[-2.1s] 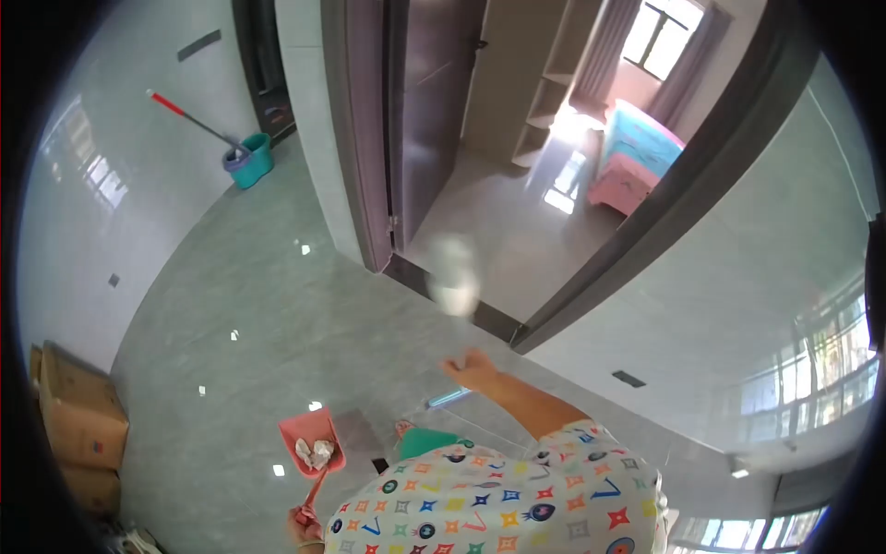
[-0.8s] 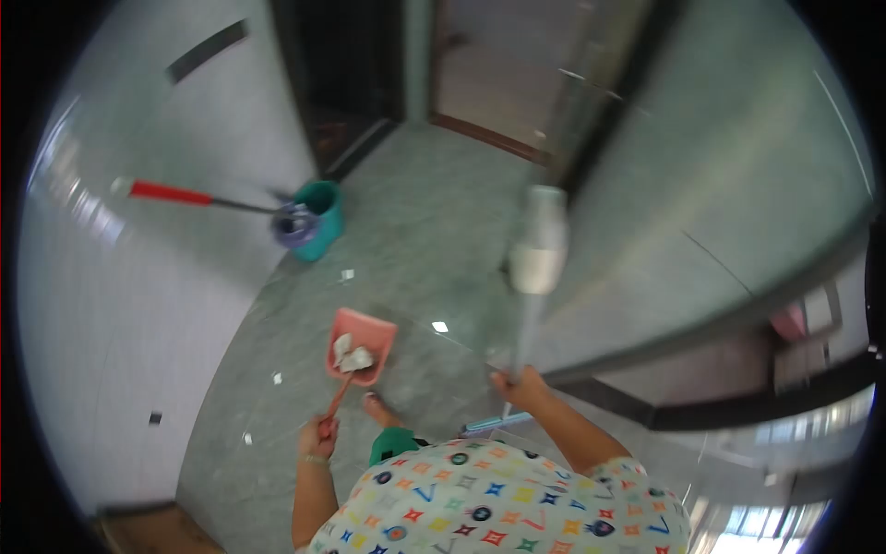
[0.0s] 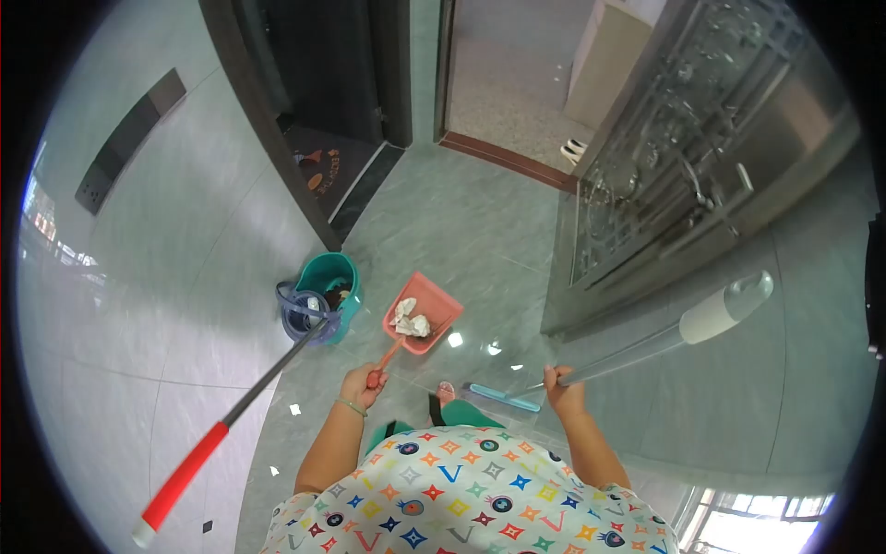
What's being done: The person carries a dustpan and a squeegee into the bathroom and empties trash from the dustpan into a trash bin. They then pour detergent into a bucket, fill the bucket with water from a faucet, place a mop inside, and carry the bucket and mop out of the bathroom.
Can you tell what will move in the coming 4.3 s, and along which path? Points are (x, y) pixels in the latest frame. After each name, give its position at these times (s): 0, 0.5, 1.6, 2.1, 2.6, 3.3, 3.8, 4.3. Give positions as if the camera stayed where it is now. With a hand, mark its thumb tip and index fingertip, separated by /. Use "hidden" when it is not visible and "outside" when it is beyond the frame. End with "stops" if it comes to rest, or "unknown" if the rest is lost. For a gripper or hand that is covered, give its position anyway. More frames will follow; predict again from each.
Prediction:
pink long-handled dustpan: (422, 313) (429, 287) (374, 281) (307, 270) (306, 270) (301, 248) (300, 255) (296, 262)
blue squeegee broom with grey handle: (579, 374) (609, 362) (568, 210) (475, 147) (454, 153) (459, 136) (450, 144) (432, 147)
left hand: (375, 365)/(374, 370) (398, 333)/(398, 336) (377, 320)/(380, 323) (312, 326)/(317, 328) (307, 340)/(313, 341) (305, 311)/(306, 315) (313, 309)/(317, 311) (318, 302)/(320, 304)
right hand: (547, 372)/(553, 386) (590, 344)/(589, 361) (545, 201)/(550, 212) (456, 139)/(460, 151) (425, 158)/(438, 169) (437, 129)/(449, 147) (425, 141)/(437, 160) (404, 147)/(418, 164)

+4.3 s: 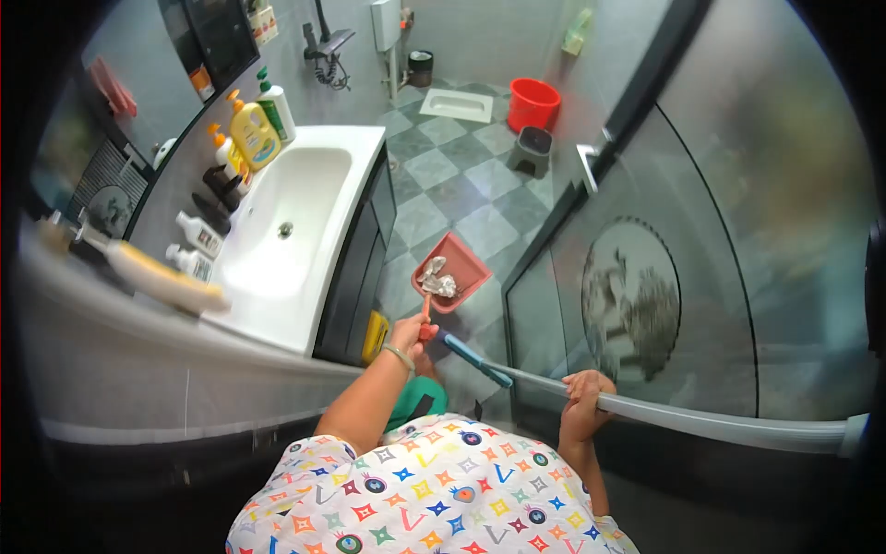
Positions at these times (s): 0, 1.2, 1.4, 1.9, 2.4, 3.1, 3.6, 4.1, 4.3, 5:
pink long-handled dustpan: (451, 271) (448, 164) (450, 155) (428, 119) (401, 90) (394, 85) (389, 79) (375, 93) stops
blue squeegee broom with grey handle: (604, 402) (627, 276) (646, 276) (627, 179) (612, 152) (600, 117) (590, 123) (595, 140) stops
left hand: (427, 317)/(427, 319) (438, 202)/(439, 205) (439, 199)/(438, 203) (411, 152)/(412, 155) (396, 121)/(395, 124) (412, 120)/(411, 122) (434, 110)/(431, 111) (442, 138)/(424, 140) (444, 146)/(426, 148) (445, 171)/(423, 164)
right hand: (595, 370)/(582, 394) (616, 256)/(609, 273) (638, 253)/(628, 273) (617, 165)/(614, 178) (602, 142)/(599, 154) (590, 111)/(590, 121) (603, 115)/(605, 127) (615, 131)/(620, 142) stops

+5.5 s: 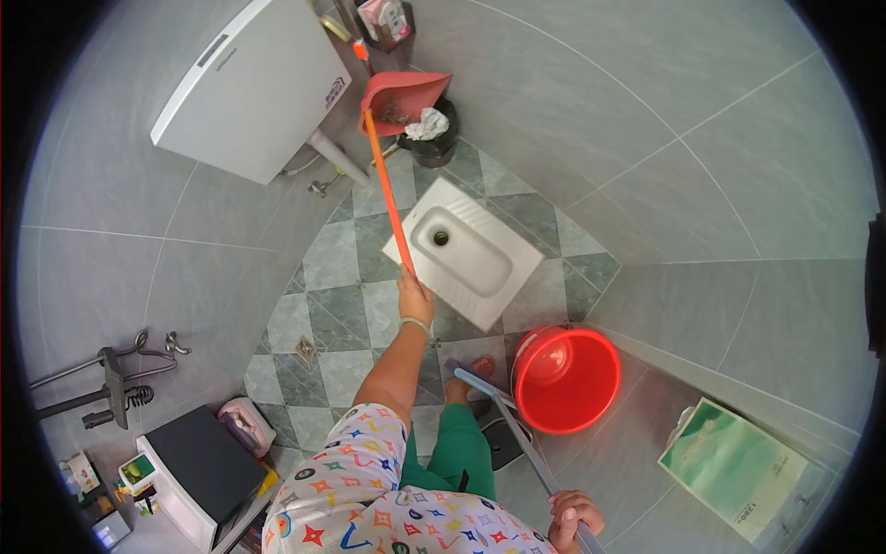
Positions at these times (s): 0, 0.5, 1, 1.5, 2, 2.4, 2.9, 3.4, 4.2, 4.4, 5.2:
pink long-handled dustpan: (395, 102) (424, 95) (444, 75) (443, 72) (456, 91) (429, 74) (474, 106) (447, 266) (408, 434) (404, 452) (388, 486)
blue squeegee broom with grey handle: (550, 485) (537, 487) (521, 490) (514, 483) (512, 476) (501, 468) (524, 469) (620, 354) (360, 394) (329, 439) (295, 517)
left hand: (421, 286)/(401, 263) (415, 279)/(401, 250) (410, 264)/(402, 235) (397, 252)/(391, 221) (395, 277)/(392, 248) (384, 263)/(379, 236) (397, 280)/(399, 252) (469, 367)/(465, 357) (447, 441)/(450, 443) (442, 457)/(445, 456) (396, 484)/(399, 480)
right hand: (570, 507)/(566, 522) (551, 512)/(549, 520) (536, 514)/(533, 522) (529, 509)/(526, 516) (520, 504)/(521, 510) (510, 498)/(507, 504) (541, 494)/(536, 499) (650, 335)/(654, 352) (328, 384)/(359, 371) (291, 432)/(320, 417) (274, 520)/(283, 506)

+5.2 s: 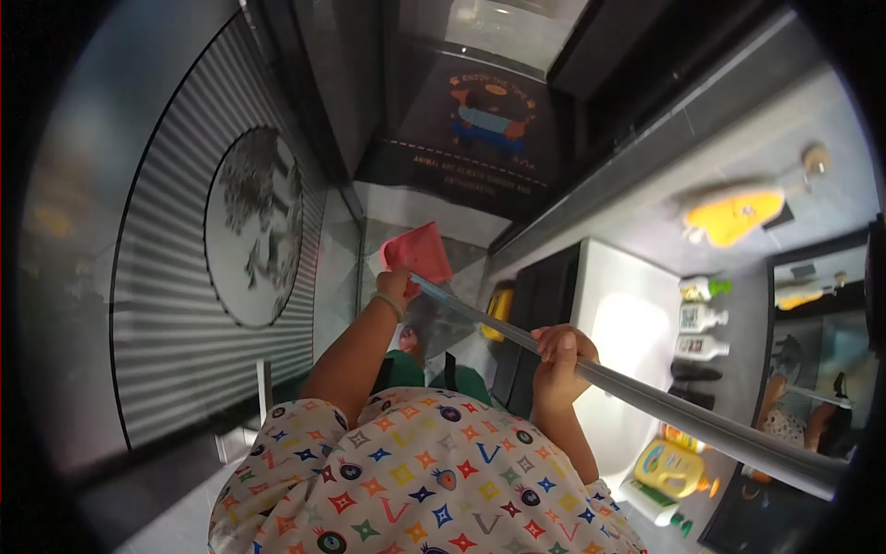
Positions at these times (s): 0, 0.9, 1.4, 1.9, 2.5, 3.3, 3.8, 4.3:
pink long-handled dustpan: (418, 255) (409, 227) (427, 228) (432, 237) (440, 244) (440, 240) (467, 233) (449, 238)
blue squeegee broom with grey handle: (537, 345) (569, 352) (641, 369) (630, 349) (646, 333) (632, 335) (671, 330) (666, 337)
left hand: (410, 266)/(409, 272) (398, 256)/(399, 257) (406, 255)/(406, 257) (406, 269)/(405, 271) (414, 263)/(414, 265) (401, 265)/(401, 269) (413, 254)/(413, 257) (423, 261)/(419, 265)
right hand: (571, 334)/(556, 359) (586, 340)/(578, 360) (664, 366)/(648, 383) (644, 334)/(628, 357) (639, 330)/(632, 346) (640, 366)/(628, 379) (657, 349)/(648, 365) (654, 325)/(644, 345)

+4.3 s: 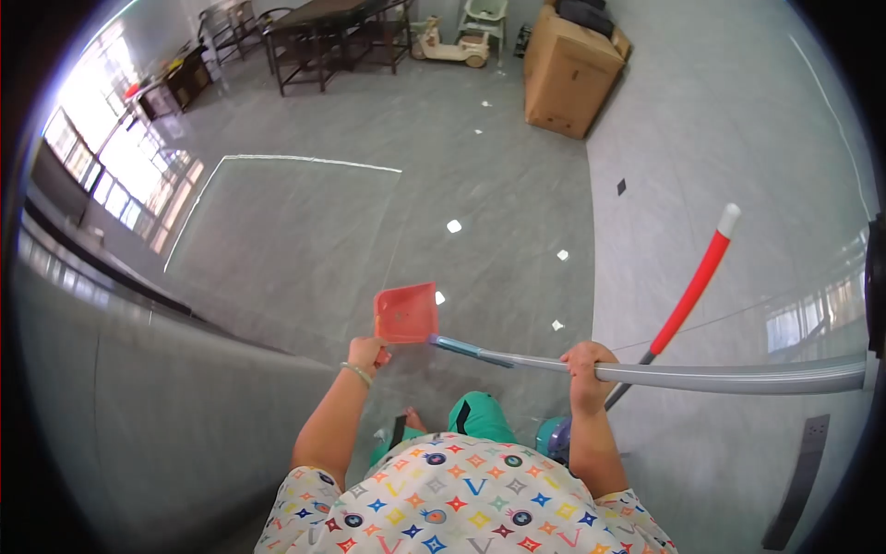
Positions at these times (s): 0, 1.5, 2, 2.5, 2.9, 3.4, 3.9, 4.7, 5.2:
pink long-handled dustpan: (406, 313) (529, 182) (554, 180) stops
blue squeegee broom with grey handle: (570, 366) (608, 131) (601, 103) stops
mop with red-grip metal handle: (641, 366) (641, 366) (641, 366) (641, 366) (708, 381) (665, 439) (634, 449) (631, 454) (624, 467)
white detergent bottle with orange label: (674, 322) (674, 322) (674, 322) (674, 322) (674, 322) (674, 322) (674, 322) (665, 317) (698, 332)
left hand: (385, 340)/(382, 345) (529, 150)/(522, 152) (564, 137)/(568, 130) (590, 210)/(590, 213) (619, 246)/(621, 248) (638, 276)/(640, 275) (634, 333)/(641, 310) (639, 308)/(642, 301) (684, 307)/(676, 309)
right hand: (582, 348)/(578, 369) (590, 134)/(594, 146) (568, 269)/(564, 285) (715, 281)/(741, 307) (767, 351)/(761, 361) (743, 426)/(740, 427) (747, 460)/(739, 459) (769, 492)/(764, 479) (754, 503)/(747, 505)

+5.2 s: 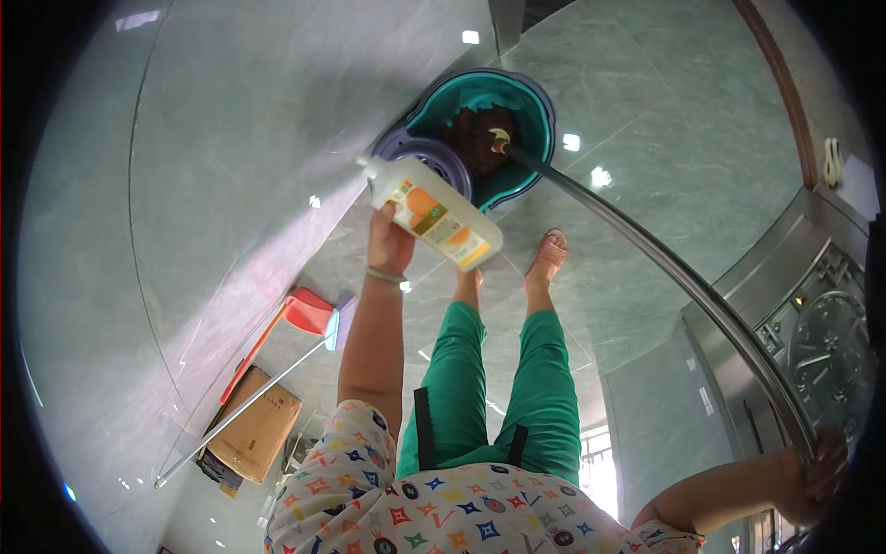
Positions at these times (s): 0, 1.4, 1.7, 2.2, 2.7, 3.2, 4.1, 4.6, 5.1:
mop with red-grip metal handle: (685, 277) (694, 320) (702, 327) (714, 327) (720, 330) (683, 287) (692, 253) (670, 299) (759, 144)
white detergent bottle with orange label: (436, 215) (459, 247) (450, 252) (459, 274) (456, 297) (400, 298) (382, 248) (375, 276) (375, 276)
left hand: (387, 205)/(399, 183) (463, 225)/(462, 218) (453, 231)/(454, 223) (464, 252)/(456, 233) (460, 283)/(435, 264) (415, 290)/(396, 284) (391, 257)/(376, 257) (514, 231)/(512, 207) unknown

